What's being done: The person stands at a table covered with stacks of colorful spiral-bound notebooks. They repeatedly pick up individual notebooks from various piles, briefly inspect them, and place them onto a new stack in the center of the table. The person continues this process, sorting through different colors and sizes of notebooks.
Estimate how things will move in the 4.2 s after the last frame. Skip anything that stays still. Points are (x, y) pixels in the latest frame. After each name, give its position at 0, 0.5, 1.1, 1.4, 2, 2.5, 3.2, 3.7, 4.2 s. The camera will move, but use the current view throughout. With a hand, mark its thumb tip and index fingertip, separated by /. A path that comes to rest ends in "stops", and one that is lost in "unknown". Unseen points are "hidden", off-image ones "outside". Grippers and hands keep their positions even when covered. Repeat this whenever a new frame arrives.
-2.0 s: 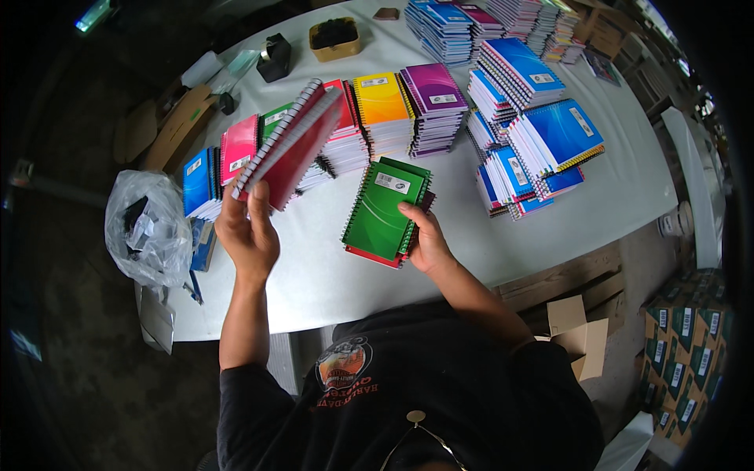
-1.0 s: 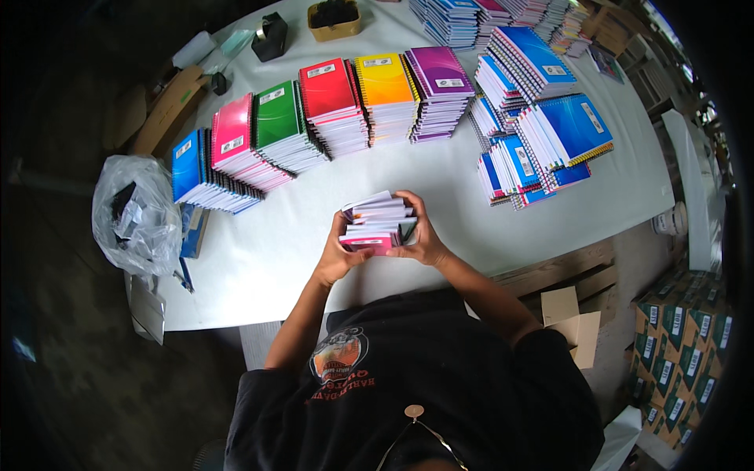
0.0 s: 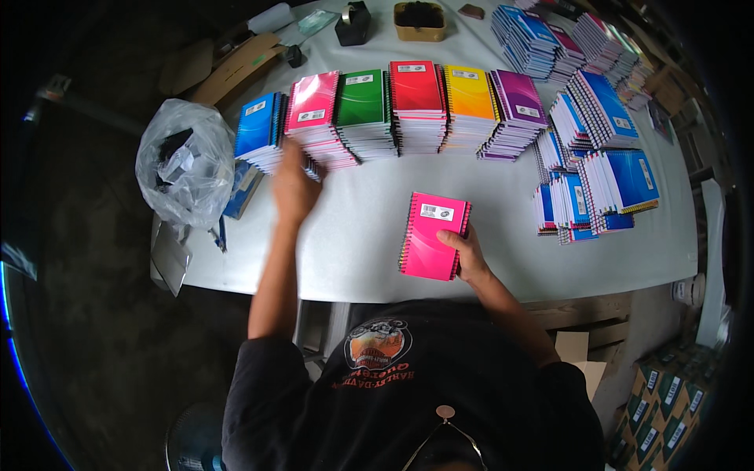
bundle of assorted spiral notebooks: (434, 237) (410, 266) (424, 248) (443, 239) (519, 215) stops
bundle of assorted spiral notebooks: hidden hidden hidden hidden hidden hidden (488, 196) (486, 221) (454, 215)
blue spiral notebook: (257, 124) (425, 241) hidden hidden hidden hidden hidden hidden hidden
yellow spiral notebook: hidden hidden hidden hidden (474, 90) (474, 90) (474, 90) (508, 190) hidden
red spiral notebook: hidden hidden hidden hidden hidden hidden (416, 86) (416, 86) (459, 173)
left hand: (326, 169)/(302, 140) (379, 228)/(386, 210) (422, 264)/(425, 232) (441, 268)/(445, 249) (522, 211)/(497, 206) (509, 110)/(504, 103) (474, 197)/(489, 167) (479, 188)/(493, 176) (427, 149)/(432, 146)
right hand: (438, 234)/(434, 214) (443, 224)/(414, 222) (426, 264)/(447, 225) (444, 265)/(464, 234) (529, 230)/(522, 232) (519, 210)/(521, 196) (495, 190)/(477, 176) (506, 200)/(493, 185) (501, 192)/(461, 186)

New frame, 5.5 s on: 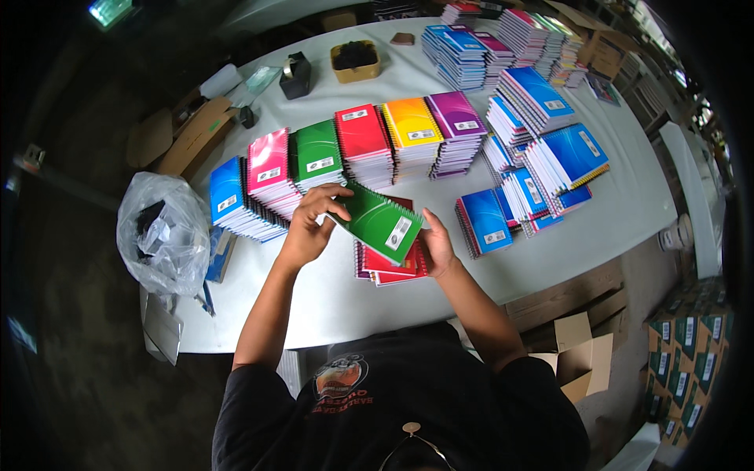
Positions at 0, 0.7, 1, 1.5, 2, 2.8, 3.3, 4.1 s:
bundle of assorted spiral notebooks: (391, 250) (382, 222) (381, 221) (373, 255) (376, 262) (376, 258) (352, 255) (364, 250)
pink spiral notebook: (267, 160) (358, 181) (384, 216) (374, 251) hidden hidden hidden hidden
blue spiral notebook: hidden hidden hidden (224, 188) (224, 188) (224, 188) (224, 188) (329, 226)
left hand: (335, 220)/(344, 219) (326, 212)/(312, 211) (291, 185)/(273, 158) (332, 231)/(320, 233) (342, 239)/(338, 238) (388, 278)/(371, 251) (232, 213)/(219, 191) (327, 266)/(327, 246)
right hand: (428, 201)/(385, 210) (399, 213)/(382, 205) (386, 228)/(384, 210) (400, 220)/(366, 230) (393, 242)/(367, 244) (375, 277)/(384, 247) (365, 252)/(359, 243) (383, 236)/(368, 235)

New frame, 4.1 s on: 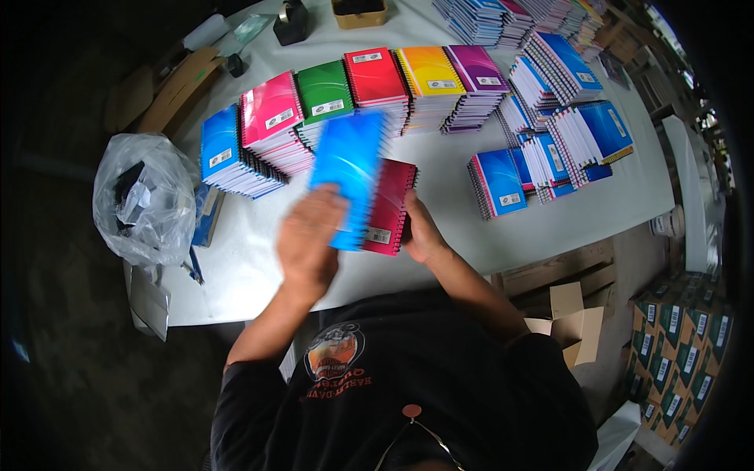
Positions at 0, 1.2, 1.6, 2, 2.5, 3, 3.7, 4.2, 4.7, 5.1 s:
bundle of assorted spiral notebooks: (384, 208) (487, 174) (471, 150) (481, 159) (490, 159) stops
bundle of assorted spiral notebooks: hidden hidden hidden hidden hidden (481, 162) (488, 156) (434, 197) (415, 182) (398, 184)
red spiral notebook: hidden hidden hidden hidden hidden (414, 68) (414, 68) (455, 175) hidden hidden
green spiral notebook: hidden hidden hidden hidden hidden hidden (340, 92) (340, 92) (426, 150) (411, 172)
left hand: (341, 226)/(345, 203) (478, 176)/(477, 157) (467, 148)/(460, 145) (481, 155)/(470, 147) (474, 94)/(471, 78) (471, 144)/(484, 106) (426, 114)/(398, 78) (411, 148)/(430, 143) (379, 172)/(356, 159) (284, 142)/(285, 121)
right hand: (402, 193)/(381, 191) (498, 200)/(505, 194) (483, 184)/(487, 190) (475, 182)/(490, 194) (497, 196)/(527, 194) (500, 149)/(478, 141) (490, 155)/(488, 143) (470, 153)/(429, 163) (432, 168)/(412, 155) (412, 175)/(398, 164)

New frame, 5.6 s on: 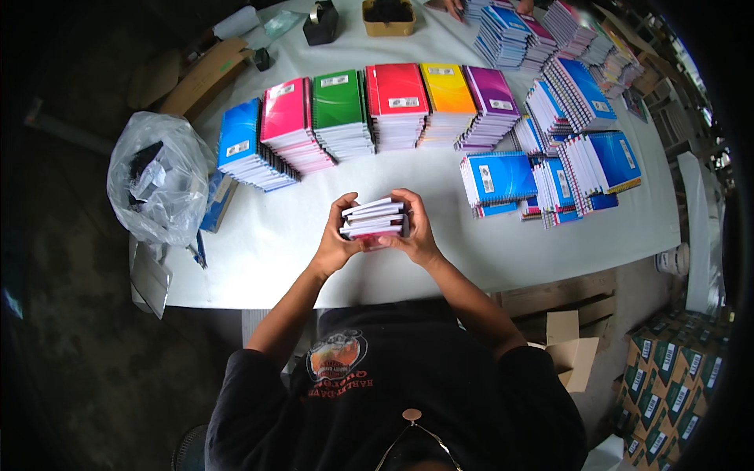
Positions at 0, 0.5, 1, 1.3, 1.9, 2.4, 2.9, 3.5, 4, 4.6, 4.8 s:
bundle of assorted spiral notebooks: (375, 220) (395, 227) (386, 206) (401, 209) (400, 255) (416, 255) (400, 240) (426, 224) (399, 232) (403, 239) (396, 259)
blue spiral notebook: hidden hidden hidden hidden hidden (241, 134) (241, 134) (241, 134) (354, 243) hidden hidden
left hand: (373, 244)/(356, 193) (365, 242)/(353, 202) (356, 223)/(336, 221) (287, 139)/(278, 113) (334, 136)/(337, 111) (321, 143)/(337, 117) (391, 264)/(381, 205) (361, 175)/(348, 160) (313, 215)/(314, 207) (397, 269)/(387, 219) (401, 280)/(386, 232)
right hand: (381, 235)/(391, 195) (388, 236)/(394, 213) (403, 209)/(399, 191) (415, 209)/(410, 194) (423, 222)/(398, 230) (430, 239)/(413, 236) (395, 263)/(417, 210) (430, 227)/(427, 209) (427, 213)/(388, 221) (392, 266)/(424, 222) (388, 279)/(419, 241)

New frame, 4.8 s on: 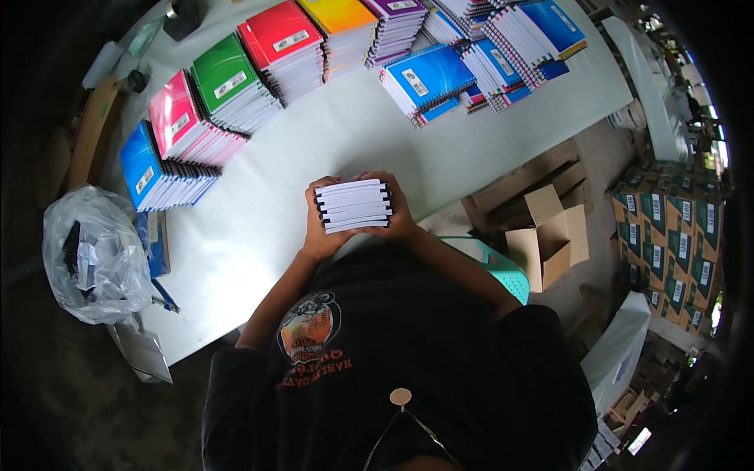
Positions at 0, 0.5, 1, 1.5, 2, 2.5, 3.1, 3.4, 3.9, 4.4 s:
bundle of assorted spiral notebooks: (353, 205) (406, 130) (447, 61) stops
bundle of assorted spiral notebooks: hidden hidden hidden hidden outside (389, 148) (386, 165) (377, 166) (377, 154) (366, 159)
yellow spiral notebook: hidden hidden hidden hidden hidden (353, 0) (390, 63) (383, 159) (381, 149) hidden
red spiral notebook: hidden hidden hidden hidden hidden hidden (284, 30) (284, 30) (328, 39) (374, 154)
left hand: (368, 224)/(330, 181) (415, 178)/(381, 141) (438, 67)/(392, 83) (390, 22)/(385, 3) outside (371, 222)/(388, 165) (343, 120)/(353, 105) (301, 51)/(288, 20) (314, 84)/(327, 62) (239, 129)/(236, 107)
right hand: (354, 229)/(368, 175) (429, 164)/(436, 130) (465, 77)/(464, 72) (454, 142)/(440, 147) (400, 157)/(377, 157) (397, 128)/(372, 120) (418, 127)/(375, 137) (383, 160)/(363, 151) (406, 121)/(367, 127) (390, 139)/(363, 140)

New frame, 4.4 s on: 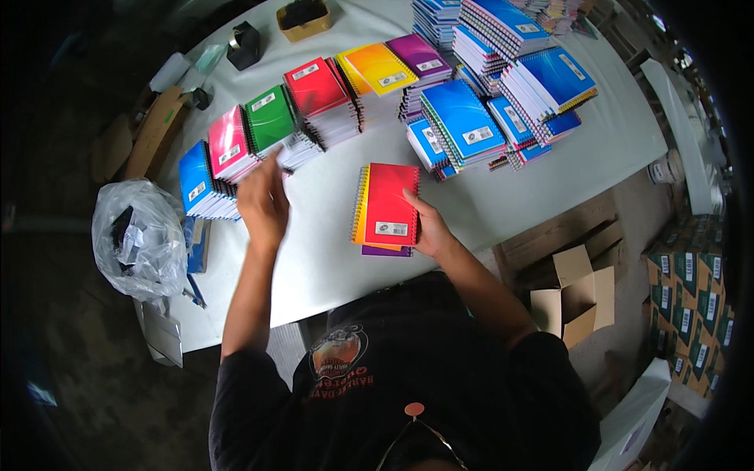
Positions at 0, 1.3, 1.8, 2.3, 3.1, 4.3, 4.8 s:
bundle of assorted spiral notebooks: (386, 208) (374, 224) (355, 225) (367, 227) stops
pink spiral notebook: (229, 140) (229, 140) (357, 217) (374, 222) (378, 225) hidden hidden
blue spiral notebook: hidden hidden (190, 178) (190, 178) (189, 177) (322, 202) (358, 223)
left hand: (277, 170)/(276, 152) (229, 182)/(227, 167) (345, 264)/(347, 254) (229, 194)/(209, 164) (204, 204)/(193, 183) (324, 241)/(319, 216) (208, 196)/(189, 184)
right hand: (408, 192)/(387, 191) (386, 212)/(377, 201) (396, 186)/(358, 189) (375, 217)/(367, 201) (380, 216)/(374, 206) (387, 195)/(366, 195) (380, 214)/(365, 204)

